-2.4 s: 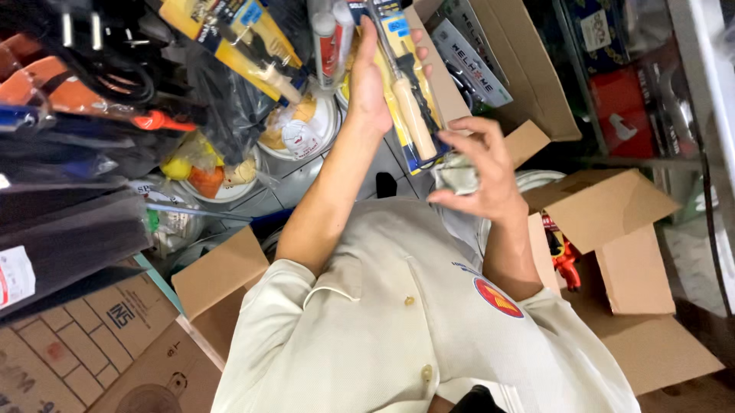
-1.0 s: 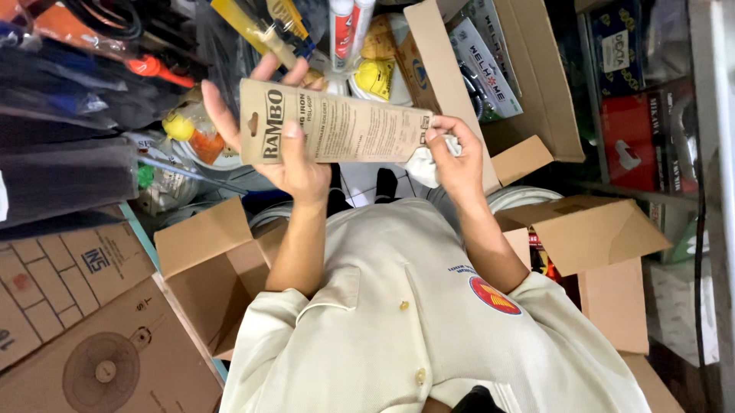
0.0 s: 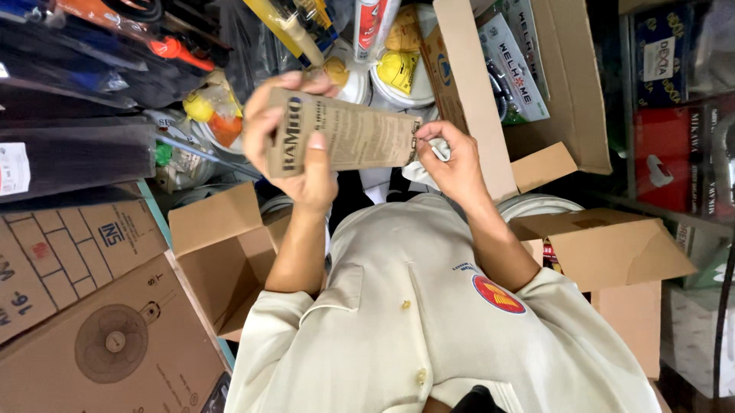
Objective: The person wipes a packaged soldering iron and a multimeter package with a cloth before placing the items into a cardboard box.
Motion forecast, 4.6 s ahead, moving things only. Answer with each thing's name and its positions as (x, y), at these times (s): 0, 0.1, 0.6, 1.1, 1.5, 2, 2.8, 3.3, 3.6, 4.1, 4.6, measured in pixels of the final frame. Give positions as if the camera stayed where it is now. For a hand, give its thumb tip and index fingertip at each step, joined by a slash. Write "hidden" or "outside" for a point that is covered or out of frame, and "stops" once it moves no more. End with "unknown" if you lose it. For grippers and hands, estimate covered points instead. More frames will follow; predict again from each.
Rambo soldering iron package: (347, 135) (354, 140) (345, 108) (371, 114) (402, 147) (403, 160) (321, 90) (315, 95) (313, 104) (350, 137) (346, 137)
white wiping cloth: (425, 163) (423, 164) (422, 197) (424, 206) (459, 123) (433, 126) (434, 188) (417, 176) (419, 173) (424, 167) (428, 164)
left hand: (318, 132)/(272, 109) (332, 138)/(293, 121) (327, 90)/(339, 62) (373, 105)/(372, 78) (406, 142)/(411, 110) (413, 144)/(414, 111) (281, 68)/(294, 35) (294, 82)/(298, 51) (292, 94)/(283, 54) (316, 141)/(256, 129) (315, 135)/(261, 126)
right hand: (420, 143)/(420, 135) (419, 145)/(420, 139) (408, 178)/(413, 161) (410, 188)/(413, 178) (455, 100)/(453, 81) (413, 114)/(417, 90) (432, 158)/(427, 152) (414, 148)/(417, 155) (419, 140)/(421, 153) (426, 136)/(422, 123) (429, 137)/(433, 112)

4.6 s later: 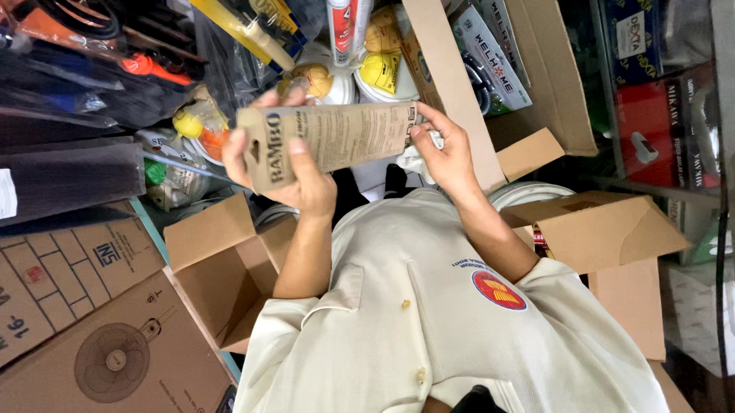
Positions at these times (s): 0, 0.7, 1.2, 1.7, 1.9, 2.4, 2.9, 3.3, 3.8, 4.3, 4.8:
Rambo soldering iron package: (328, 138) (329, 143) (356, 149) (307, 128) (308, 127) (318, 131) (312, 136) (302, 130) (380, 159) (382, 166) (387, 156)
white wiping cloth: (416, 158) (427, 143) (437, 140) (425, 167) (423, 163) (423, 161) (426, 162) (421, 184) (422, 127) (414, 125) (415, 124)
left hand: (294, 137)/(237, 132) (285, 146)/(234, 146) (333, 163)/(291, 163) (243, 129)/(187, 125) (243, 126)/(189, 124) (257, 145)/(213, 129) (232, 136)/(186, 111) (240, 109)/(195, 65) (366, 101)/(388, 62) (379, 157)/(375, 111) (392, 169)/(400, 147)
right hand: (414, 131)/(416, 106) (421, 128)/(423, 99) (427, 127)/(431, 95) (420, 142)/(417, 106) (416, 140)/(420, 102) (420, 132)/(427, 103) (416, 134)/(420, 130) (407, 164)/(416, 162) (403, 118)/(395, 99) (390, 112)/(386, 90) (394, 104)/(390, 78)

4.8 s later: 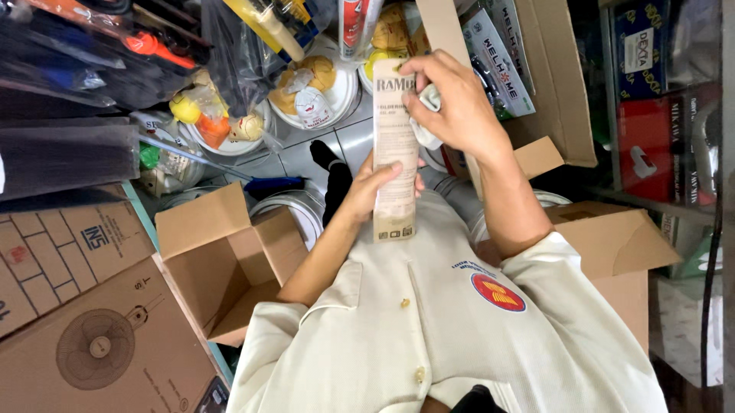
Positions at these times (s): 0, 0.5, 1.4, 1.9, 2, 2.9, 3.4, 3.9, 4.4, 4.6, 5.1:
Rambo soldering iron package: (395, 151) (412, 95) (445, 72) (465, 48) (466, 51) (459, 73) (457, 76) (467, 79) (468, 75) (467, 77) (460, 80)
white wiping cloth: (427, 120) (478, 64) (509, 68) (514, 84) (516, 88) (505, 114) (497, 113) (508, 122) (511, 118) (510, 120) (499, 126)
left hand: (398, 166)/(407, 144) (380, 79)/(417, 62) (373, 44)/(434, 48) (366, 81)/(366, 50) (361, 83)/(362, 51) (349, 93)/(339, 55) (373, 104)/(365, 65) (363, 93)/(360, 75) (362, 104)/(354, 72) (360, 100)/(351, 71) (361, 100)/(347, 75)
right hand: (407, 99)/(406, 72) (457, 34)/(480, 23) (516, 23)/outside (542, 40)/(565, 23) (545, 44)/(570, 27) (536, 79)/(555, 69) (532, 75)/(540, 66) (542, 88)/(555, 78) (545, 81)/(562, 70) (542, 89)/(559, 77) (532, 97)/(550, 89)

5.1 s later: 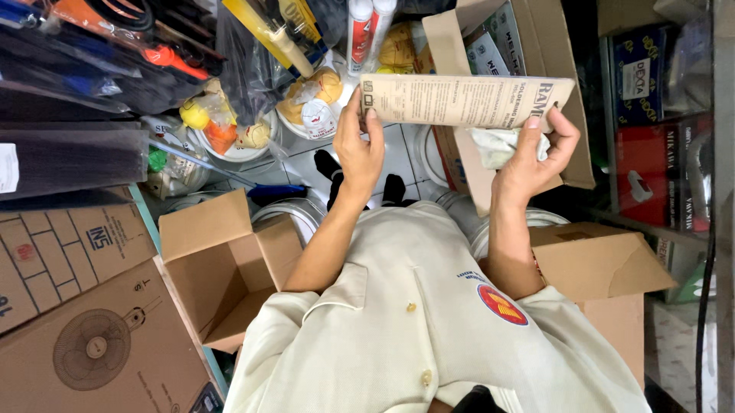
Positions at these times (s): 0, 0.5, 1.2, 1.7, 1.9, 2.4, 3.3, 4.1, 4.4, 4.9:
Rambo soldering iron package: (465, 101) (490, 110) (475, 100) (469, 103) (480, 102) (475, 102) (474, 114) (493, 106) (492, 107) (475, 107)
white wiping cloth: (501, 147) (528, 145) (501, 144) (489, 149) (503, 147) (503, 155) (505, 150) (516, 156) (515, 156) (498, 155)
left hand: (369, 115)/(357, 90) (394, 132)/(390, 132) (400, 126)/(393, 112) (403, 120)/(394, 116) (392, 116)/(391, 111) (373, 106)/(371, 104) (400, 142)/(397, 139) (373, 106)/(373, 93) (384, 110)/(392, 107) (365, 111)/(371, 111)
right hand: (533, 121)/(551, 115) (563, 114)/(580, 105) (537, 113)/(546, 105) (525, 121)/(533, 114) (542, 120)/(552, 112) (542, 130)/(557, 123) (530, 114)/(541, 105) (558, 137)/(574, 132) (556, 130)/(570, 126) (534, 128)/(550, 124)

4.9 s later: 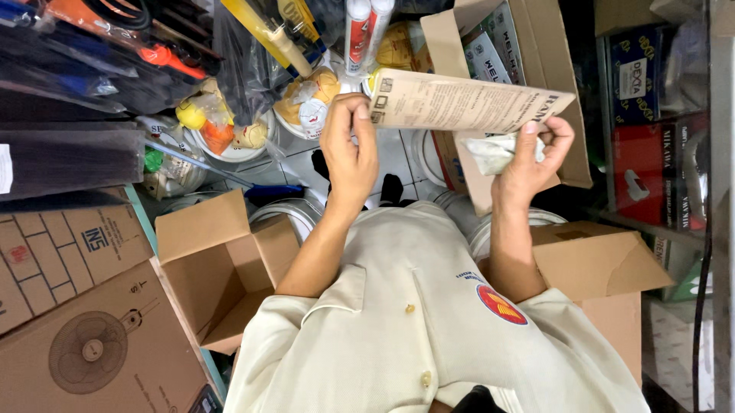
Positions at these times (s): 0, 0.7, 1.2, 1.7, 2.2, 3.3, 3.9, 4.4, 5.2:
Rambo soldering iron package: (471, 104) (394, 113) (399, 162) (405, 164) (405, 160) (372, 104) (368, 105) (370, 107) (375, 115)
white wiping cloth: (495, 153) (450, 194) (418, 154) (426, 143) (427, 137) (423, 203) (423, 206) (421, 205) (431, 207)
left hand: (360, 109)/(366, 110) (339, 103)/(343, 103) (382, 87)/(382, 88) (399, 98)/(400, 92) (409, 106)/(413, 83) (319, 45)/(319, 25) (319, 48)/(320, 28) (304, 47)/(319, 30) (310, 58)/(319, 47)
right hand: (531, 125)/(547, 121) (452, 155)/(473, 130) (415, 108)/(415, 86) (427, 103)/(425, 91) (426, 89)/(428, 81) (425, 174)/(426, 140) (422, 176)/(418, 157) (421, 176)/(416, 161) (433, 178)/(426, 160)

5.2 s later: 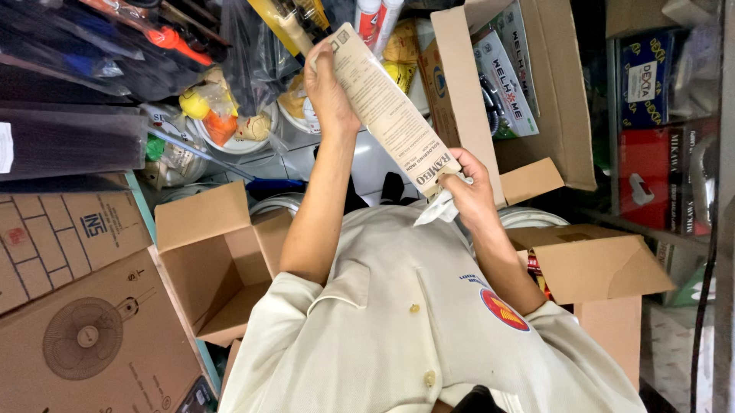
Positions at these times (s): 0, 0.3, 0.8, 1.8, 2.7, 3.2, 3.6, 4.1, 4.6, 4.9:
Rambo soldering iron package: (386, 111) (384, 113) (426, 108) (436, 116) (432, 127) (436, 134) (417, 118) (382, 120) (409, 144) (405, 141)
white wiping cloth: (439, 206) (438, 206) (495, 176) (463, 138) (489, 109) (468, 136) (432, 128) (402, 163) (446, 136) (448, 149)
left hand: (323, 49)/(332, 38) (324, 52)/(327, 33) (345, 81)/(343, 51) (405, 133)/(434, 129) (423, 156)/(428, 121) (430, 163)/(435, 131) (405, 139)/(415, 120) (369, 127)/(398, 111) (392, 144)/(420, 136) (385, 141)/(412, 132)
right hand: (442, 177)/(436, 159) (442, 177)/(436, 158) (516, 129)/(505, 109) (491, 81)/(494, 71) (525, 90)/(525, 78) (469, 93)/(473, 89) (430, 128)/(453, 94) (404, 178)/(403, 167) (450, 145)/(462, 124) (442, 159)/(447, 141)

